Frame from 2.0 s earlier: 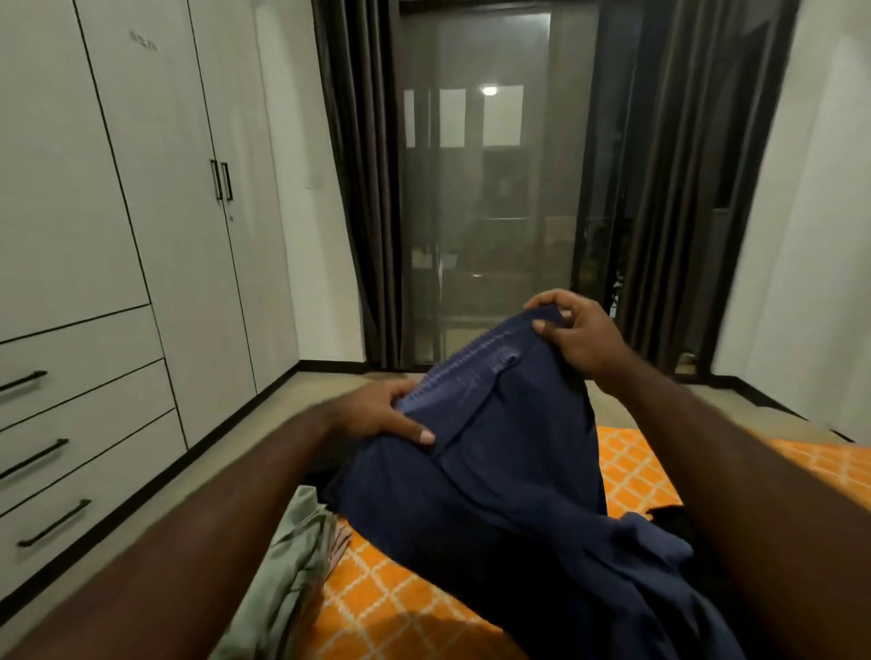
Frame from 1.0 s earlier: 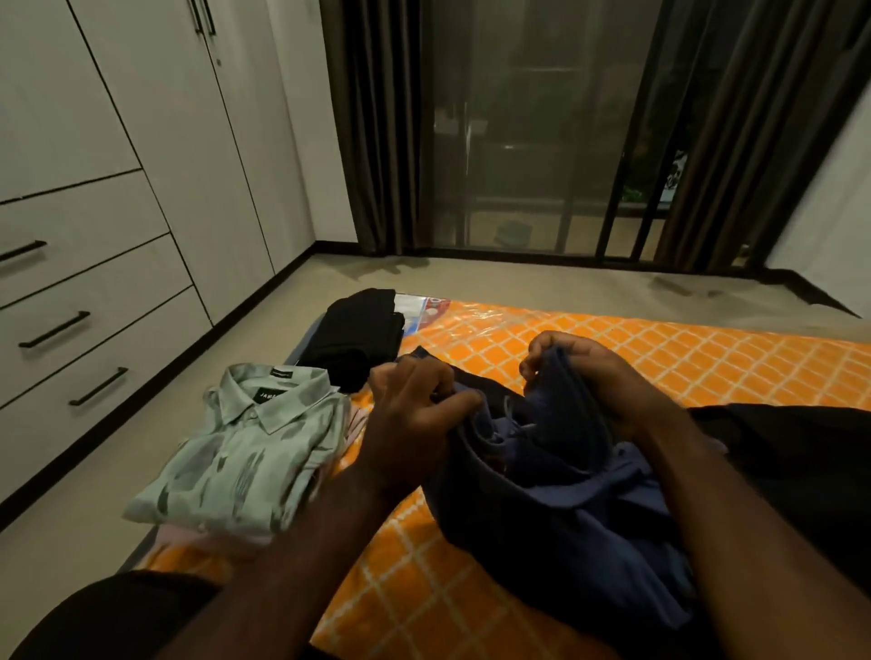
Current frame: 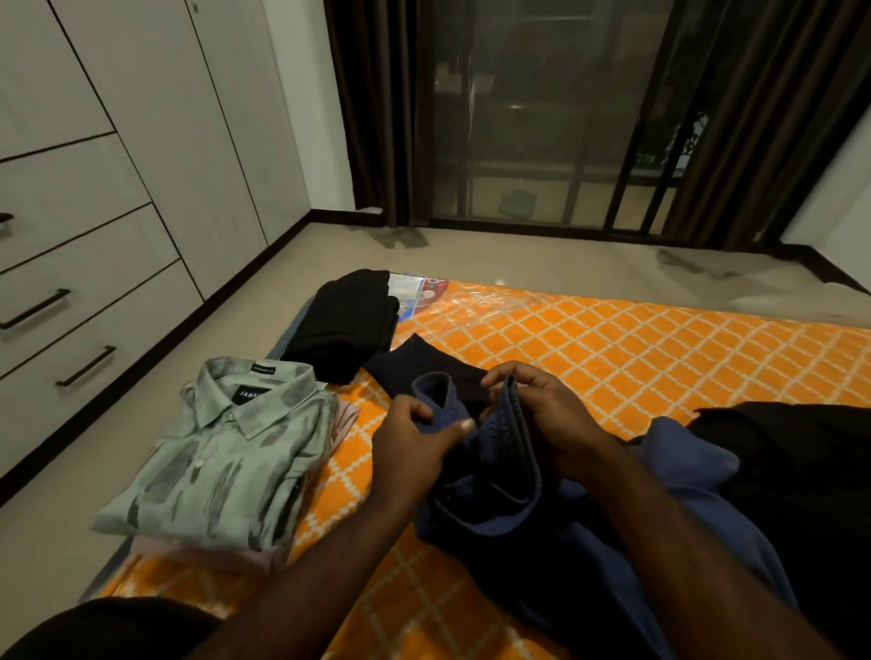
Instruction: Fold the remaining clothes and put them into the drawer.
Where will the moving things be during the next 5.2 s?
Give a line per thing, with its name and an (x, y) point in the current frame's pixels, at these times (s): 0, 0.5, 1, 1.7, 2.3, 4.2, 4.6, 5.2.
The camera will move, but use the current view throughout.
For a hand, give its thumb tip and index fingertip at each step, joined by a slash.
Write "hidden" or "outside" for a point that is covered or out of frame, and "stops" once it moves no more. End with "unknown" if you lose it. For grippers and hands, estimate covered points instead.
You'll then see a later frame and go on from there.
blue cargo trousers: (558, 531) (557, 541) (553, 542) (568, 531) (564, 487) outside outside outside
left hand: (467, 419)/(434, 423) (452, 411)/(443, 418) (474, 429)/(470, 416) (516, 502)/(510, 501) (452, 410)/(413, 416) unknown
right hand: (498, 385)/(485, 390) (512, 390)/(490, 387) (502, 410)/(475, 398) (528, 386)/(520, 383) (546, 359)/(536, 348) unknown

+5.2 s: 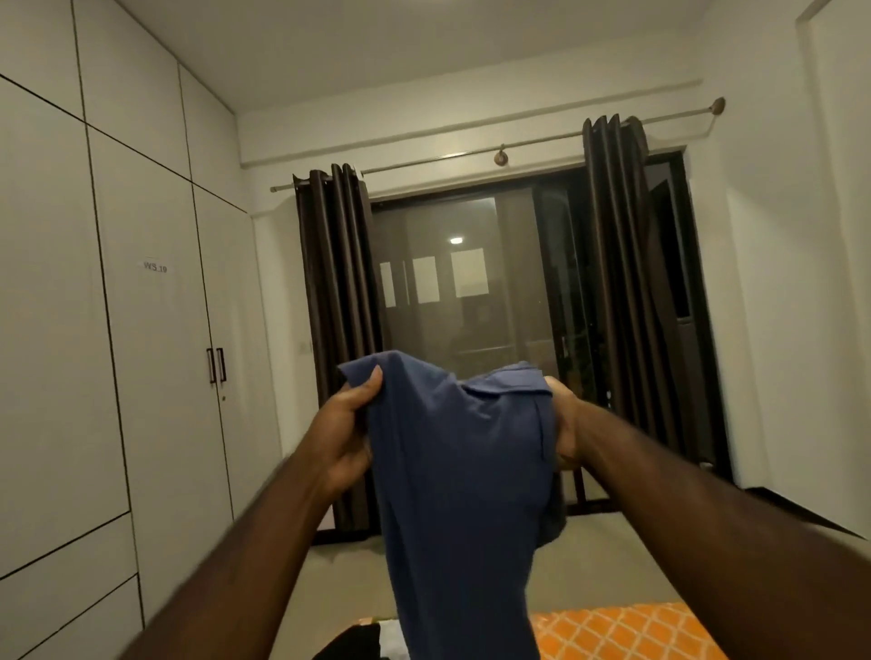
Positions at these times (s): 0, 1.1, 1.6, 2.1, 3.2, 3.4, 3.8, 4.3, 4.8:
blue cargo trousers: (460, 483) (451, 514) (461, 618) (475, 643) (463, 499) (485, 623) outside outside outside
left hand: (385, 377)/(398, 375) (403, 434)/(372, 382) (411, 432)/(397, 418) (406, 502)/(408, 473) (405, 452)/(415, 440) (409, 632)/(425, 618) outside outside outside
right hand: (510, 382)/(489, 409) (482, 431)/(482, 426) (501, 450)/(507, 461) (486, 476)/(507, 467) (509, 436)/(510, 430) (550, 638)/(546, 623) outside outside outside

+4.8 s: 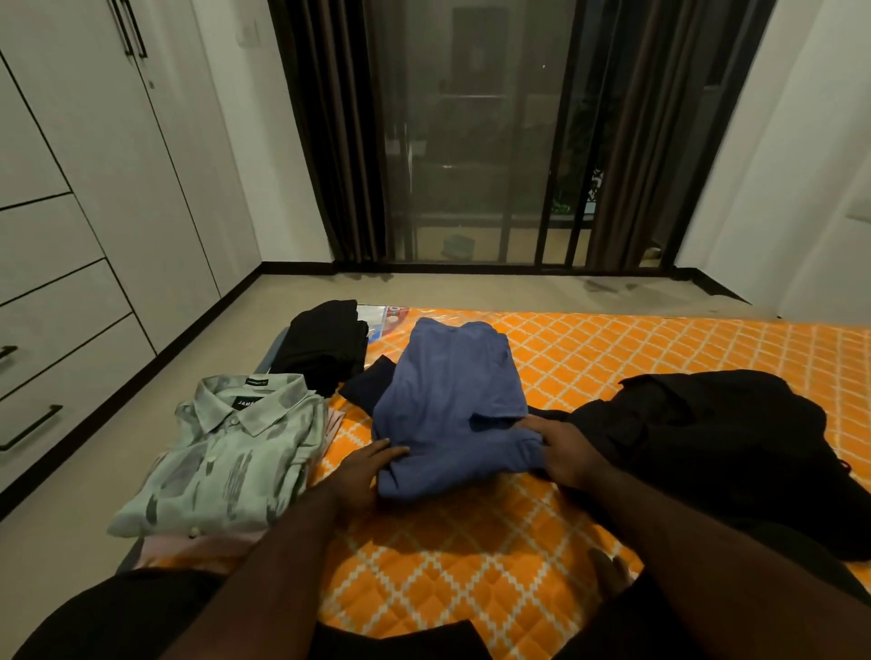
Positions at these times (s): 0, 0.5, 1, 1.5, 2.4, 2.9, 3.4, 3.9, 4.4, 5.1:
blue cargo trousers: (453, 408) (462, 374) (456, 414) (454, 416) (453, 411) (463, 389) (462, 410) (464, 426) (462, 428) (456, 435)
left hand: (390, 499)/(402, 446) (414, 413)/(401, 403) (404, 444)/(389, 452) (410, 429)/(382, 411) (382, 467)/(404, 417) (419, 428)/(406, 406) (407, 395)/(402, 393) (409, 408)/(391, 399) (459, 429)/(453, 410) (434, 428)/(415, 449)
right hand: (519, 449)/(510, 443) (523, 393)/(517, 402) (500, 440)/(520, 436) (516, 467)/(499, 413) (502, 457)/(493, 429) (530, 359)/(516, 373) (506, 376)/(503, 385) (516, 403)/(542, 393) (458, 416)/(459, 394) (459, 395)/(466, 399)

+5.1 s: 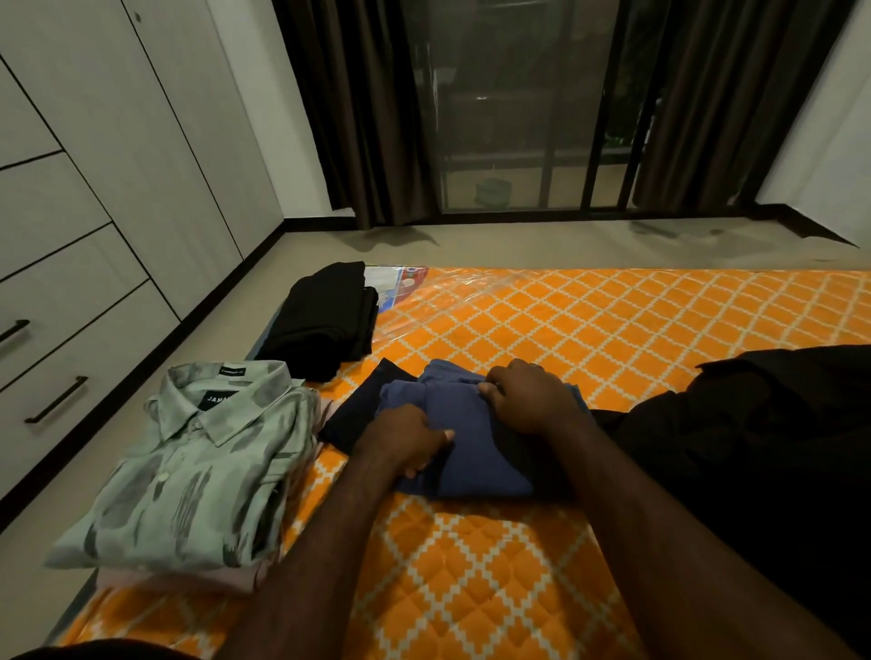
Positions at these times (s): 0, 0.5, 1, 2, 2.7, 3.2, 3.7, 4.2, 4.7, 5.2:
blue cargo trousers: (476, 435) (482, 410) (485, 410) (477, 409) (475, 370) (411, 291) (306, 288) (325, 295) (320, 300) (320, 300)
black trousers: (749, 449) (749, 449) (749, 449) (749, 449) (749, 449) (749, 449) (749, 449) (749, 449) (749, 449) (857, 498)
left hand: (448, 429)/(425, 453) (462, 373)/(447, 368) (486, 432)/(457, 479) (469, 418)/(442, 426) (437, 348)/(430, 300) (356, 249)/(357, 253) (287, 276)/(268, 275) (304, 302)/(295, 293) (482, 393)/(477, 358) (538, 526)/(535, 472)
right hand: (481, 385)/(492, 387) (473, 357)/(473, 333) (460, 383)/(462, 360) (478, 381)/(479, 368) (498, 335)/(503, 299) (445, 255)/(445, 239) (324, 262)/(358, 244) (340, 295)/(363, 288) (482, 401)/(505, 374) (618, 476)/(654, 441)

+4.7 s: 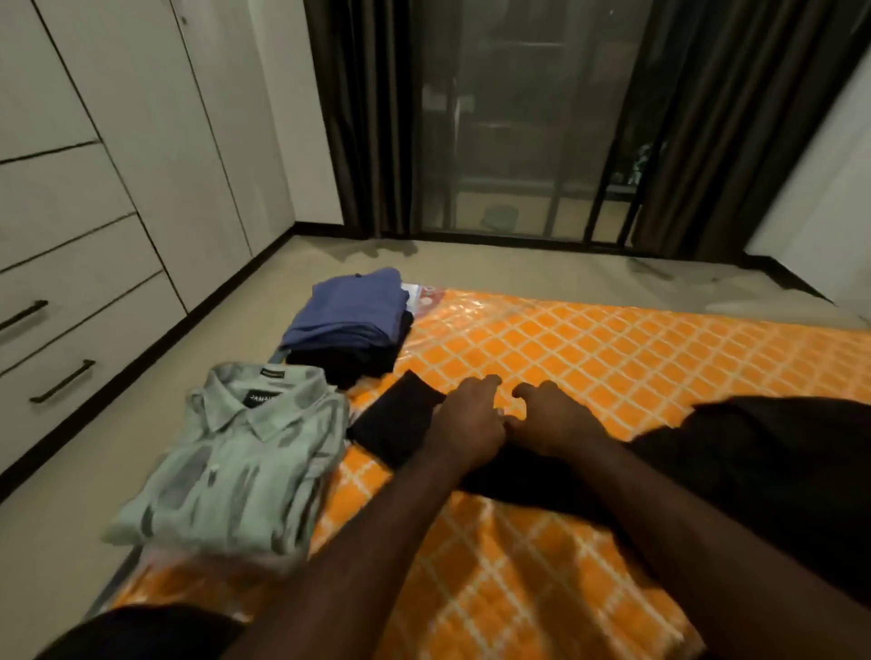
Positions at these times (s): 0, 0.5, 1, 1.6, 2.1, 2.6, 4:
black trousers: (749, 483) (801, 509) (737, 517) (684, 513) (647, 513) (646, 509) (632, 510)
left hand: (500, 409)/(496, 377) (546, 529)/(545, 482) (531, 490)/(479, 438) (468, 451)/(443, 415) (505, 481)/(519, 433) (578, 561)/(607, 503) (535, 385)/(555, 377)
right hand: (498, 416)/(517, 393) (613, 491)/(644, 463) (515, 418)/(517, 404) (596, 445)/(618, 407) (605, 462)/(629, 445) (610, 418)/(616, 426) (571, 347)/(566, 364)

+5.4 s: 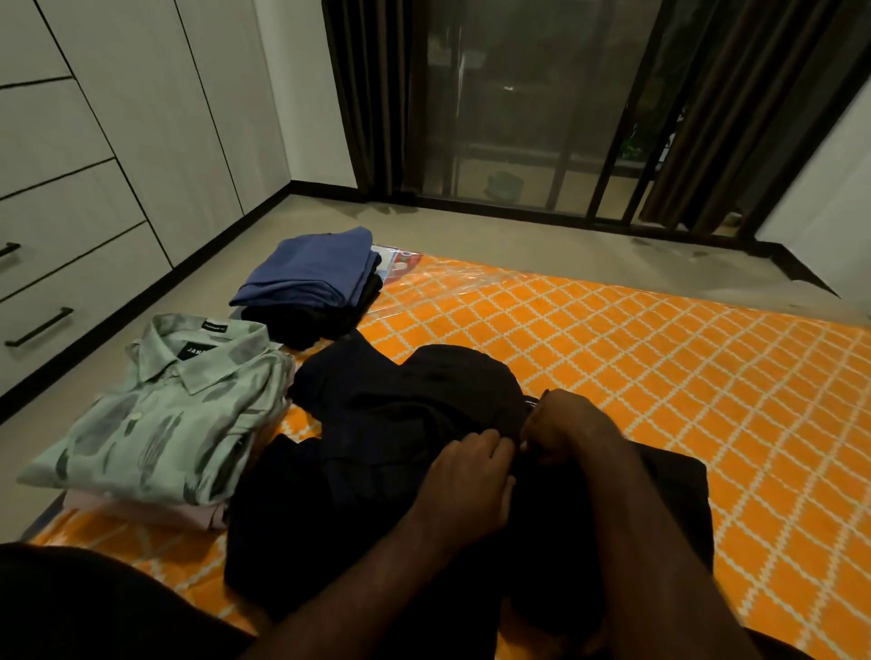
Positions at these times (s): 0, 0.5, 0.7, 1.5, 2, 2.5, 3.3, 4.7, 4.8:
black trousers: (470, 483) (467, 483) (466, 485) (466, 486) (462, 491) (461, 494) (463, 501) (471, 514) (463, 516)
left hand: (512, 482)/(508, 461) (500, 483)/(513, 472) (506, 489)/(517, 484) (530, 490)/(538, 491) (527, 502)/(539, 492) (524, 504)/(533, 501) (517, 519)/(518, 509) (478, 369)/(466, 387) (464, 378)/(454, 402)
right hand: (523, 446)/(539, 437) (529, 444)/(538, 429) (549, 411)/(555, 414) (567, 382)/(558, 389) (552, 401)/(546, 403) (560, 404)/(560, 409) (572, 387)/(582, 399) (515, 374)/(522, 364) (508, 375)/(517, 353)

